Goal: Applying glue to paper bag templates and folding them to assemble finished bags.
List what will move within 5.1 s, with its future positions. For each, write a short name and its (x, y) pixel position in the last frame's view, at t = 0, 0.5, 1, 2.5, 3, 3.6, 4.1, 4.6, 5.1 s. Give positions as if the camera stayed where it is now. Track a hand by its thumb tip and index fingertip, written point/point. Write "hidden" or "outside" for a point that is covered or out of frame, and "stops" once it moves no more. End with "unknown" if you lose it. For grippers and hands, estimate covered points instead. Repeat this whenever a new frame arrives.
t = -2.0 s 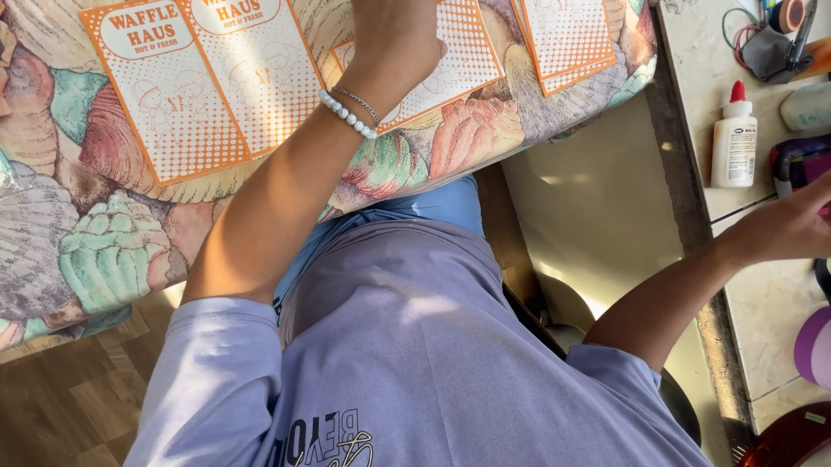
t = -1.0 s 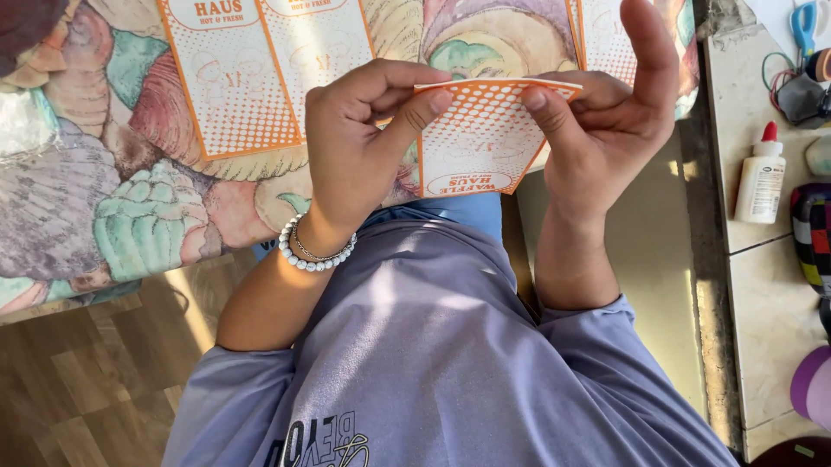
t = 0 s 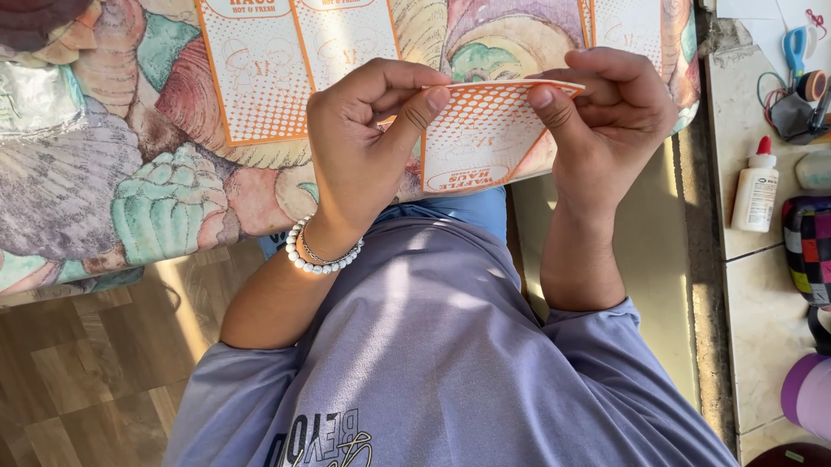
orange and white Waffle Haus paper bag: (483, 134) (460, 118) (461, 132) (505, 111) (489, 118) (486, 118) (514, 155) (635, 57) (623, 46)
orange and white Waffle Haus paper bag: (345, 42) (345, 42) (345, 42) (345, 42) (345, 42) (345, 42) (345, 42) (345, 42) (355, 24)
left hand: (444, 88)/(440, 84) (431, 92)/(429, 93) (393, 120)/(395, 43) (433, 70)/(430, 76) (464, 155)/(469, 106) (471, 160)/(465, 106) (524, 165)/(487, 121) (388, 123)/(378, 90) (392, 79)/(390, 96)
right hand: (532, 84)/(573, 64) (496, 64)/(509, 76) (495, 140)/(546, 50) (605, 72)/(646, 49) (516, 78)/(525, 55) (524, 96)/(519, 73) (532, 188)/(594, 149) (652, 48)/(696, 1) (417, 110)/(430, 41)

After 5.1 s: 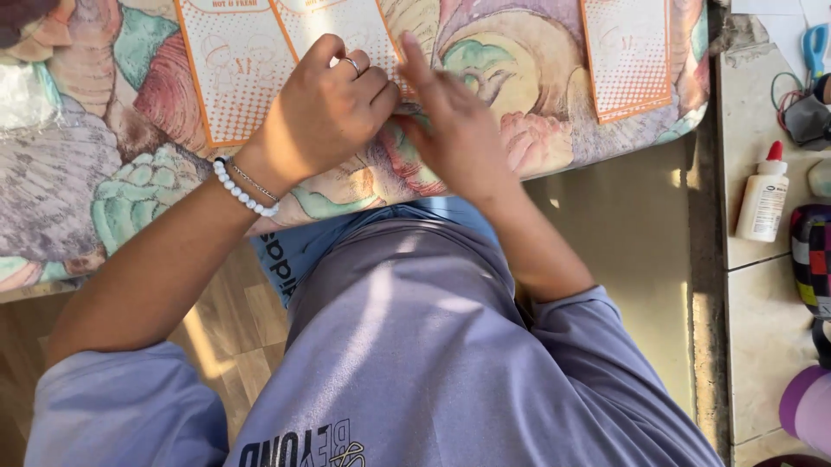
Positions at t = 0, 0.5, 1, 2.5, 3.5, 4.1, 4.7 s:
orange and white Waffle Haus paper bag: (338, 29) (417, 38) (465, 33) (501, 29) (412, 45) (447, 49) (435, 44)
white glue bottle with red cap: (762, 201) (762, 201) (762, 201) outside (480, 98) (495, 106) (500, 98)
left hand: (378, 85)/(376, 102) (400, 78)/outside (392, 117)/(389, 76) (445, 75)/(482, 54) (411, 111)/(442, 63) (404, 122)/(469, 47) (409, 130)/(459, 50)
right hand: (406, 115)/(416, 47) (445, 85)/(455, 75) (505, 64)/(561, 16) outside/(825, 143) (461, 90)/(491, 83) (478, 101)/(518, 79) (477, 95)/(518, 78)

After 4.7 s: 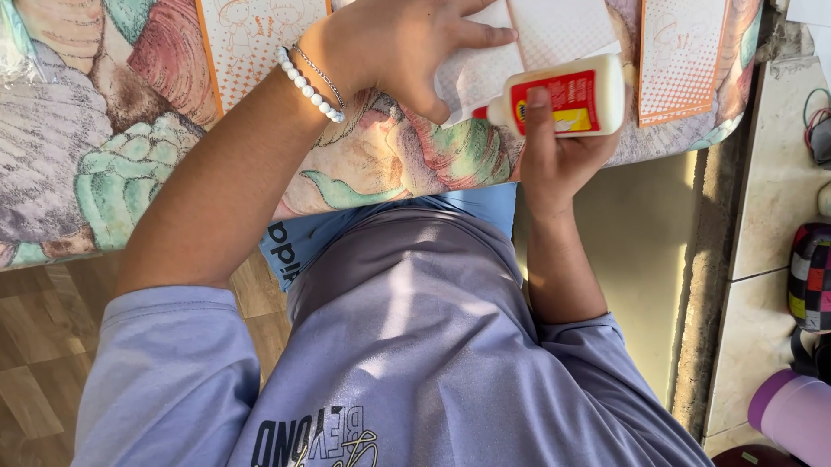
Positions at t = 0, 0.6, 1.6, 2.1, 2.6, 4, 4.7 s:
orange and white Waffle Haus paper bag: (519, 39) (520, 45) (522, 48) (521, 50) (507, 48) (495, 66) (492, 71)
white glue bottle with red cap: (558, 100) (534, 110) (600, 88) (592, 89) (744, 99) (574, 134) (565, 135)
left hand: (445, 120)/(511, 36) (443, 116)/(512, 31) (441, 115)/(512, 29) (441, 117)/(510, 30) (433, 56)/(467, 2) (470, 148)/(475, 98) (470, 148)/(476, 97)
right hand: (534, 94)/(582, 80) (513, 101)/(551, 92) (582, 78)/(607, 79) (583, 77)/(608, 79) (754, 87)/(721, 90) (539, 123)/(574, 110) (535, 125)/(568, 111)

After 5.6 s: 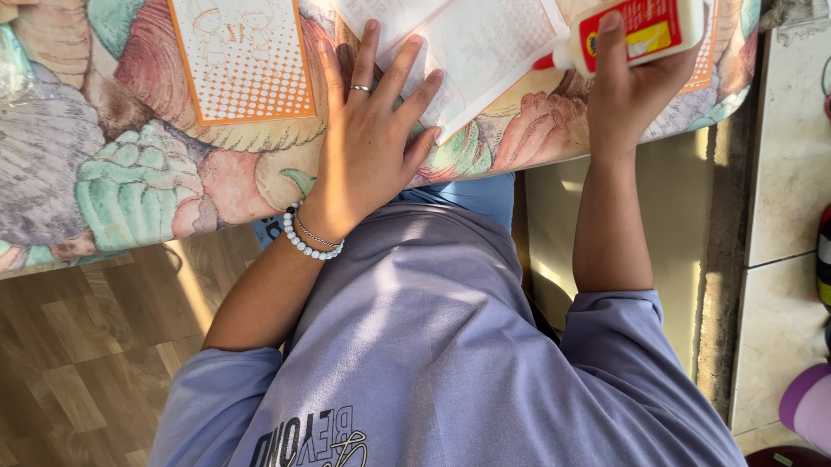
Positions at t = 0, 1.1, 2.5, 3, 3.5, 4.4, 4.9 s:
orange and white Waffle Haus paper bag: (454, 45) (456, 52) hidden hidden (472, 47) (513, 82) (466, 167)
white glue bottle with red cap: (634, 31) (589, 55) (799, 57) (757, 105) (752, 104) (737, 108) (737, 108)
right hand: (612, 15)/outside (567, 45)/(600, 30) (806, 58)/(818, 52) (765, 111)/(788, 116) (746, 113)/(795, 113) (601, 127)/(734, 62) (523, 120)/(712, 44)

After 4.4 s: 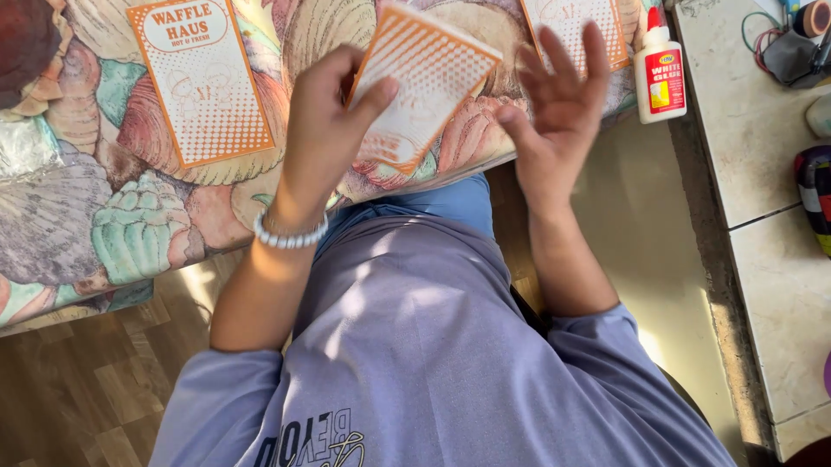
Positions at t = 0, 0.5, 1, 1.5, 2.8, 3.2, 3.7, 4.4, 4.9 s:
orange and white Waffle Haus paper bag: (418, 88) (378, 158) (382, 163) (348, 173) (373, 143) (369, 107) (381, 115) stops
left hand: (394, 81)/(381, 87) (331, 125)/(322, 111) (331, 132)/(325, 126) (328, 137)/(325, 139) (312, 120)/(303, 120) (274, 104)/(263, 109) (274, 94)/(262, 100) (280, 101)/(267, 96) (296, 95)/(292, 93)
right hand: (499, 111)/(595, 35) (417, 113)/(545, 22) (425, 116)/(536, 27) (351, 148)/(359, 112) (411, 139)/(412, 38) (449, 65)/(484, 13) (455, 61)/(489, 25) (465, 65)/(504, 32) (448, 51)/(473, 28)

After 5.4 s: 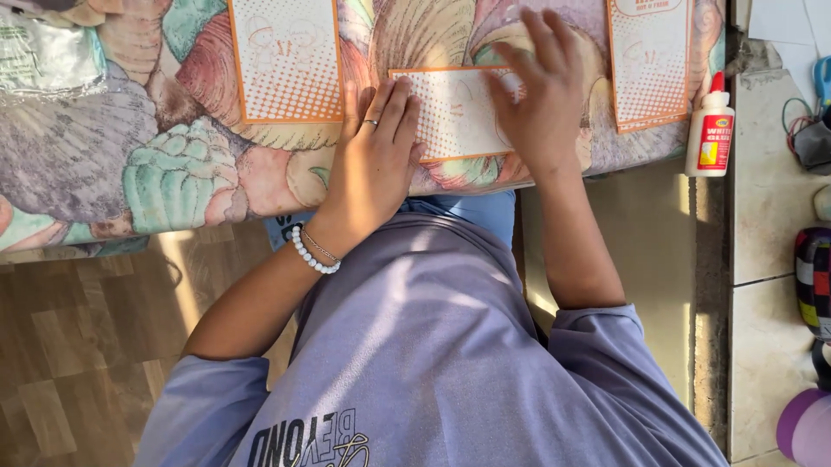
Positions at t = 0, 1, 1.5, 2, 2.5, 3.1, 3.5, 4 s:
orange and white Waffle Haus paper bag: (461, 113) (462, 110) (467, 104) (468, 105) (464, 102) (511, 161) (563, 125) (601, 113)
left hand: (421, 142)/(416, 98) (413, 152)/(409, 83) (411, 138)/(409, 81) (412, 144)/(413, 83) (426, 168)/(397, 66) (462, 201)/(451, 174) (487, 162)/(481, 141) (441, 146)/(446, 142)
right hand: (485, 69)/(489, 50) (503, 103)/(508, 61) (575, 90)/(581, 73) (541, 78)/(544, 56) (548, 88)/(546, 53) (534, 191)/(591, 151) (580, 143)/(685, 97) (596, 130)/(686, 82)

